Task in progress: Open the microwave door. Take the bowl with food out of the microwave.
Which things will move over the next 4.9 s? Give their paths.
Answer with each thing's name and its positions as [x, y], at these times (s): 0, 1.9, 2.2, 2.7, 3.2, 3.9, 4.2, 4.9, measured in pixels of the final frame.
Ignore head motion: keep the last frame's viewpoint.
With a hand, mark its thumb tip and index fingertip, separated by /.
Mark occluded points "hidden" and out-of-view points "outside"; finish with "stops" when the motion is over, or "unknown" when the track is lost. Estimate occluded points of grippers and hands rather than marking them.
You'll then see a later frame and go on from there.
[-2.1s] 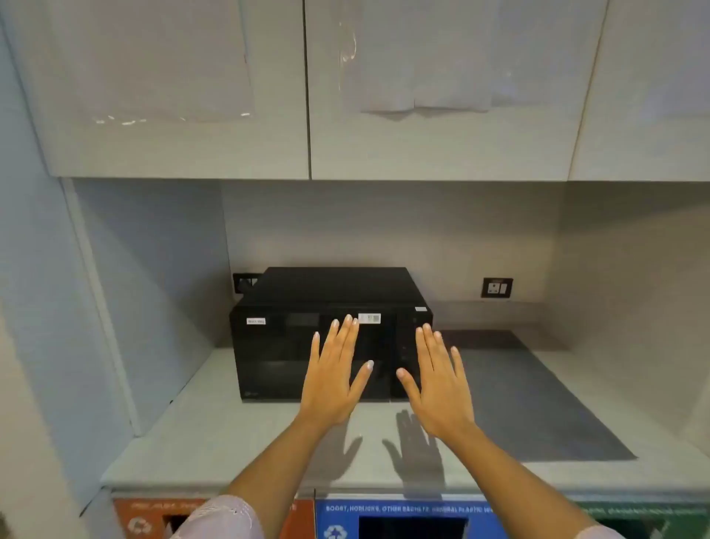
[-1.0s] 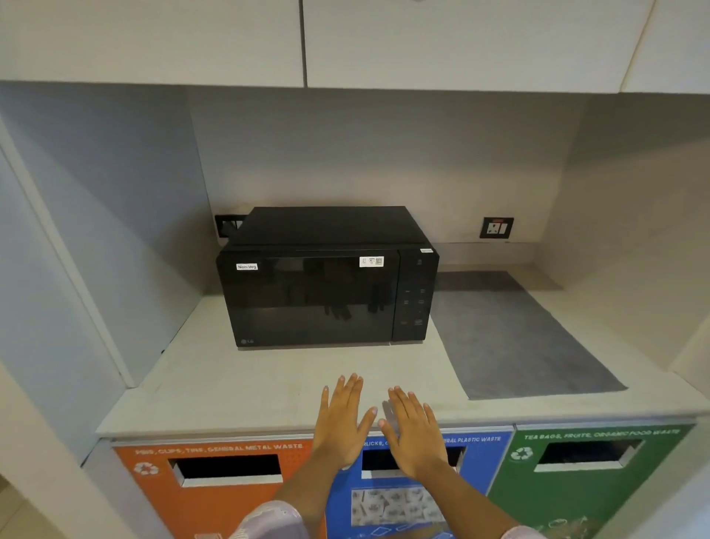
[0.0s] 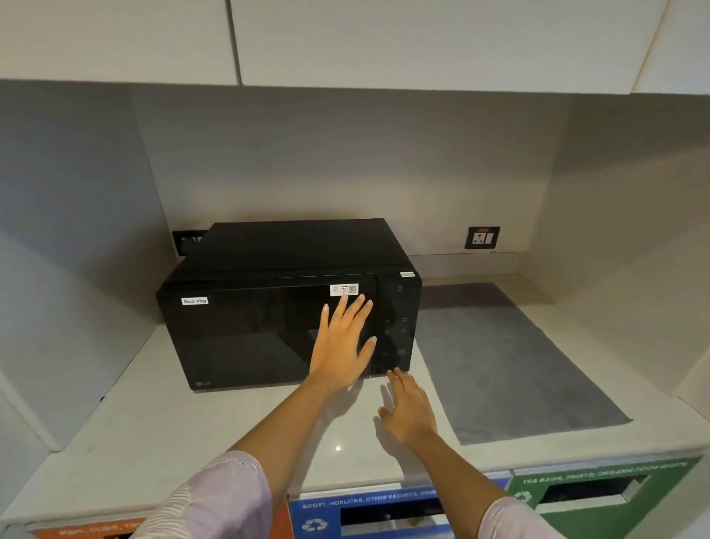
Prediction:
black microwave door: [274, 333] [280, 342] [273, 364] [216, 425] [114, 463] [101, 453] stops
left hand: [374, 333]/[368, 299] [383, 294]/[375, 291] [366, 314]/[354, 328] [247, 374]/[234, 334] [190, 378]/[139, 329] [229, 364]/[187, 330] [261, 356]/[228, 349] [258, 310]/[253, 313]
right hand: [375, 401]/[390, 366] [376, 362]/[370, 367] [356, 382]/[352, 400] [255, 440]/[234, 442] [154, 509]/[135, 481] [221, 423]/[215, 393] [276, 379]/[278, 351] [302, 325]/[313, 306]

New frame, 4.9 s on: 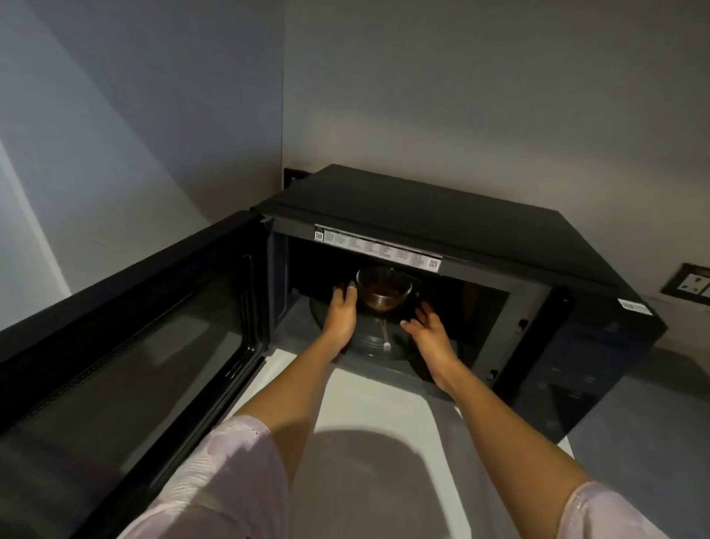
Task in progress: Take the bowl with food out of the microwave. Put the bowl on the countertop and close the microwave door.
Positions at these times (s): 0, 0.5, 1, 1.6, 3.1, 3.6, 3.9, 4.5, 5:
glass bowl of orange food: [383, 289] [382, 288] [382, 302] [441, 358] outside outside outside stops
left hand: [352, 282]/[344, 284] [351, 267]/[360, 276] [340, 286]/[359, 286] [394, 345]/[420, 338] outside outside/[682, 412] outside/[680, 411] outside outside
right hand: [401, 322]/[422, 301] [389, 304]/[386, 296] [397, 321]/[392, 313] [470, 384]/[463, 348] outside outside outside outside outside

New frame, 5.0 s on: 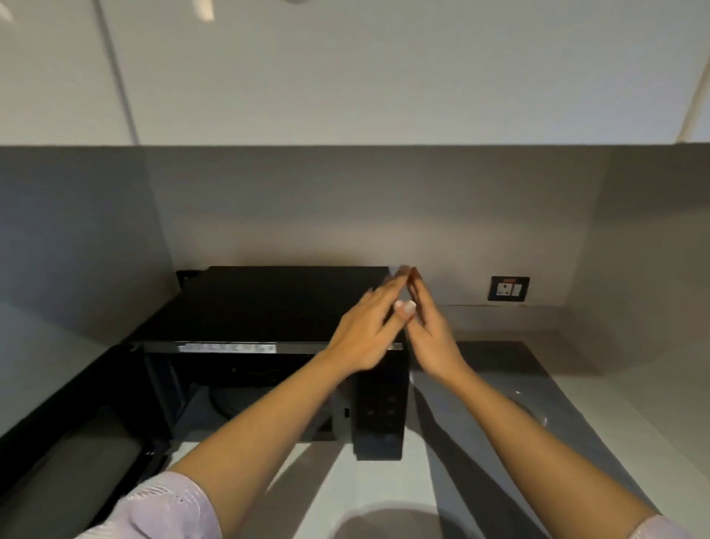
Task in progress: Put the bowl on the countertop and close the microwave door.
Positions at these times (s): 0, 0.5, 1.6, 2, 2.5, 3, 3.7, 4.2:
black microwave door: [67, 461] [67, 461] outside [158, 524] [219, 433] [226, 414] [233, 405] [232, 408]
left hand: [409, 302]/[405, 269] [213, 331]/[193, 312] [174, 371]/[127, 349] [207, 373]/[163, 347] [249, 347]/[237, 323] [258, 336]/[255, 320] [254, 330]/[255, 327] [259, 339]/[249, 315]
right hand: [395, 303]/[408, 270] [271, 349]/[278, 309] [260, 360]/[274, 324] [256, 354]/[272, 326] [257, 355]/[273, 329] [265, 342]/[271, 327] [271, 334]/[283, 344] [274, 336]/[275, 327]

